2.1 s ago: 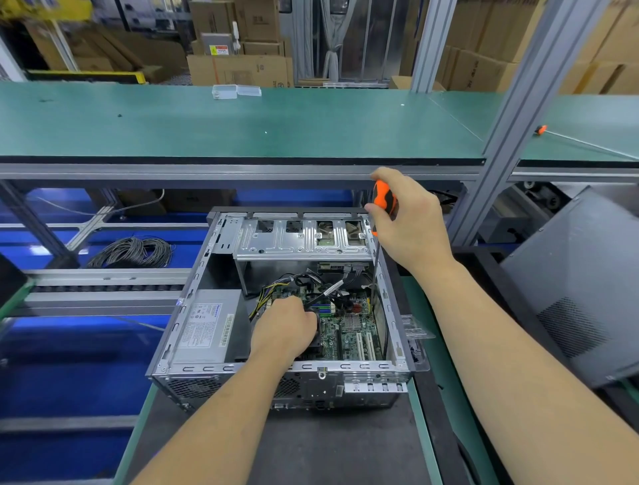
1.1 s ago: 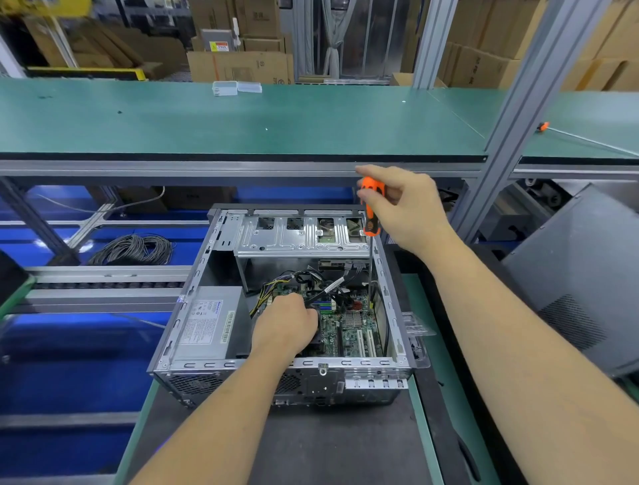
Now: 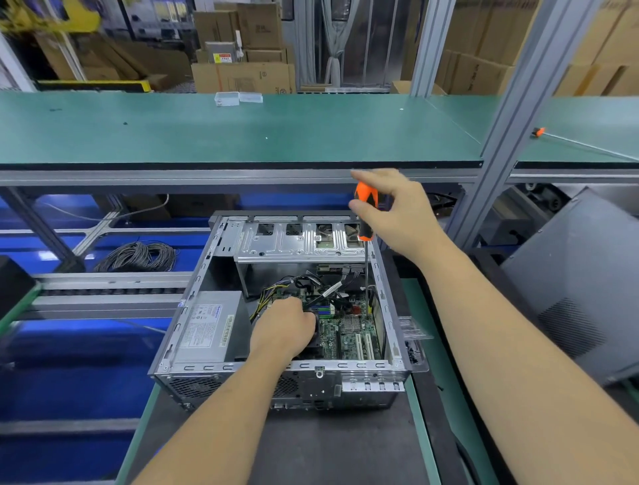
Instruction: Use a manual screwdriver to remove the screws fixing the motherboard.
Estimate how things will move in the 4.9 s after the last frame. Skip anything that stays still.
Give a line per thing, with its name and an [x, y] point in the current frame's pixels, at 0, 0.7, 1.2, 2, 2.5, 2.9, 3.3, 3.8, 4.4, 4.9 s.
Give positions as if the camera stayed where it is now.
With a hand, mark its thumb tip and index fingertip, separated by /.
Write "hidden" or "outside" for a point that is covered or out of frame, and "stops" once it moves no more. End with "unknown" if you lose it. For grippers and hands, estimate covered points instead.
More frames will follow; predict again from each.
long screwdriver with orange and black handle: [365, 233] [378, 235] [368, 238] [369, 236] [373, 235] [378, 234] [376, 234] [371, 236] [366, 235] [373, 234]
right hand: [352, 203]/[351, 175] [360, 193]/[363, 177] [350, 203]/[350, 178] [361, 204]/[352, 179] [372, 200]/[364, 176] [364, 199]/[368, 173] [368, 198]/[368, 174] [356, 207]/[360, 181] [355, 211]/[354, 179] [367, 222]/[362, 179]

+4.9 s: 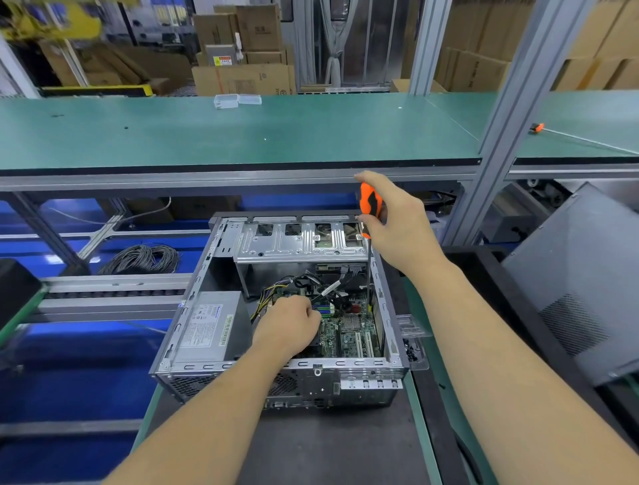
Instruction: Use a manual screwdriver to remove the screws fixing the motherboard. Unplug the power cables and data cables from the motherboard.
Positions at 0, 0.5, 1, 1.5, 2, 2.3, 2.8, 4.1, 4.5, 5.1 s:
long screwdriver with orange and black handle: [368, 232] [385, 206] [395, 180] [424, 161] [479, 204] [478, 272] [504, 329] hidden [462, 414] hidden
left hand: [306, 311]/[300, 323] [330, 309]/[337, 320] [323, 311]/[325, 320] [327, 308]/[334, 308] [340, 313]/[357, 305] [408, 297]/[423, 290] [436, 373]/[452, 370] unknown
right hand: [363, 220]/[357, 178] [383, 185]/[391, 131] [399, 139]/[427, 75] [432, 117]/[486, 45] [494, 134]/[520, 107] [491, 211]/[508, 196] [499, 270]/[508, 254] unknown

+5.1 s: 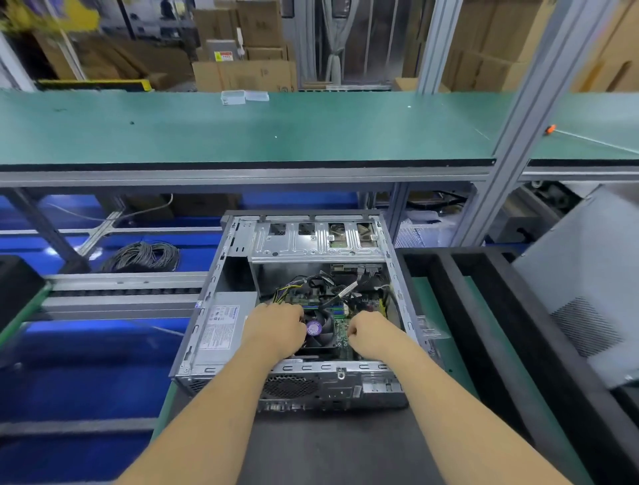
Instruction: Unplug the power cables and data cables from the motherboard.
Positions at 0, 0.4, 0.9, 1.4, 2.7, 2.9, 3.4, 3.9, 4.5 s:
bundle of black cables with white labels: [345, 292] [345, 292] [345, 292] [351, 309] [343, 318] [355, 318] [352, 318] [327, 295] [301, 293]
left hand: [294, 320]/[300, 320] [297, 332]/[299, 332] [324, 338]/[310, 313] [335, 348]/[312, 319] [344, 353]/[324, 314] [344, 353]/[323, 314] [345, 353]/[323, 314] [347, 328]/[332, 308] [311, 300]/[307, 303]
right hand: [357, 334]/[353, 342] [360, 346]/[361, 358] [375, 325]/[374, 313] [369, 328]/[367, 317] [349, 300]/[338, 314] [364, 296]/[375, 295] [368, 297]/[361, 305] [321, 293]/[324, 319] [354, 325]/[340, 302]

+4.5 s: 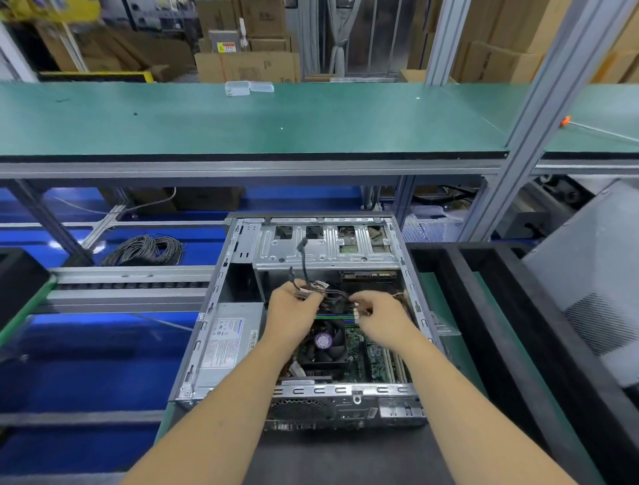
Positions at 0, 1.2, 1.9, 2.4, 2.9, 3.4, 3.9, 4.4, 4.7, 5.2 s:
bundle of black cables with white labels: [310, 287] [332, 326] [331, 330] [334, 334] [333, 331] [326, 311] [359, 255] [376, 256] [335, 279] [321, 291]
left hand: [319, 295]/[315, 297] [328, 340]/[319, 317] [335, 347]/[320, 324] [328, 346]/[320, 323] [331, 345]/[318, 321] [326, 320]/[325, 314] [360, 259]/[349, 212] [399, 277]/[392, 249] [344, 257]/[335, 265] [330, 266]/[320, 279]
right hand: [362, 320]/[348, 297] [336, 306]/[335, 296] [335, 301]/[329, 290] [344, 301]/[342, 285] [336, 296]/[334, 293] [327, 304]/[330, 316] [359, 256]/[345, 249] [377, 243]/[369, 245] [362, 270]/[349, 261] [387, 324]/[380, 314]

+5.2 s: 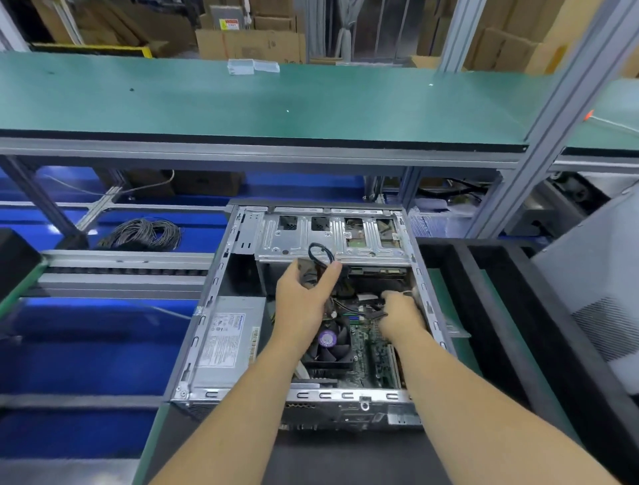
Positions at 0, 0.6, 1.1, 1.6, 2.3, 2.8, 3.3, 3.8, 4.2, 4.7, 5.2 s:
bundle of black cables with white labels: [327, 287] [329, 298] [329, 300] [326, 296] [336, 300] [415, 271] [573, 322] [588, 412] [557, 396] [557, 396] hidden
left hand: [339, 262]/[327, 275] [335, 268]/[327, 273] [335, 267]/[328, 277] [331, 264]/[328, 279] [343, 268]/[335, 282] [427, 275]/[414, 253] [588, 286]/[549, 297] [597, 380]/[602, 387] [562, 315]/[579, 330] [313, 301]/[320, 307] [345, 322]/[329, 309]
right hand: [393, 322]/[386, 311] [398, 318]/[385, 318] [396, 316]/[385, 322] [392, 317]/[381, 319] [358, 289]/[357, 284] [431, 236]/[433, 210] [608, 284]/[551, 286] [590, 386]/[585, 380] [563, 333]/[569, 337] [364, 293]/[369, 308] [349, 294]/[357, 295]

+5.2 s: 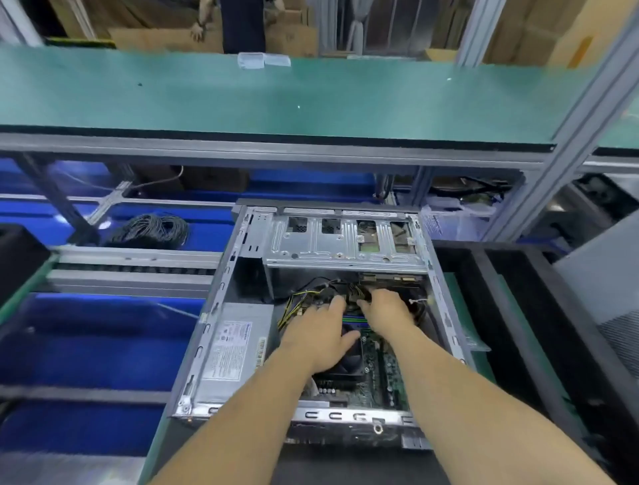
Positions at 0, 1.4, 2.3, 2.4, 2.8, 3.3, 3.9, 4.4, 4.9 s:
left hand: [357, 331]/[339, 316] [366, 330]/[337, 318] [357, 324]/[331, 305] [358, 324]/[331, 304] [359, 322]/[330, 304] [360, 323]/[329, 305] [360, 325]/[330, 306] [361, 326]/[330, 308] [371, 334]/[343, 303]

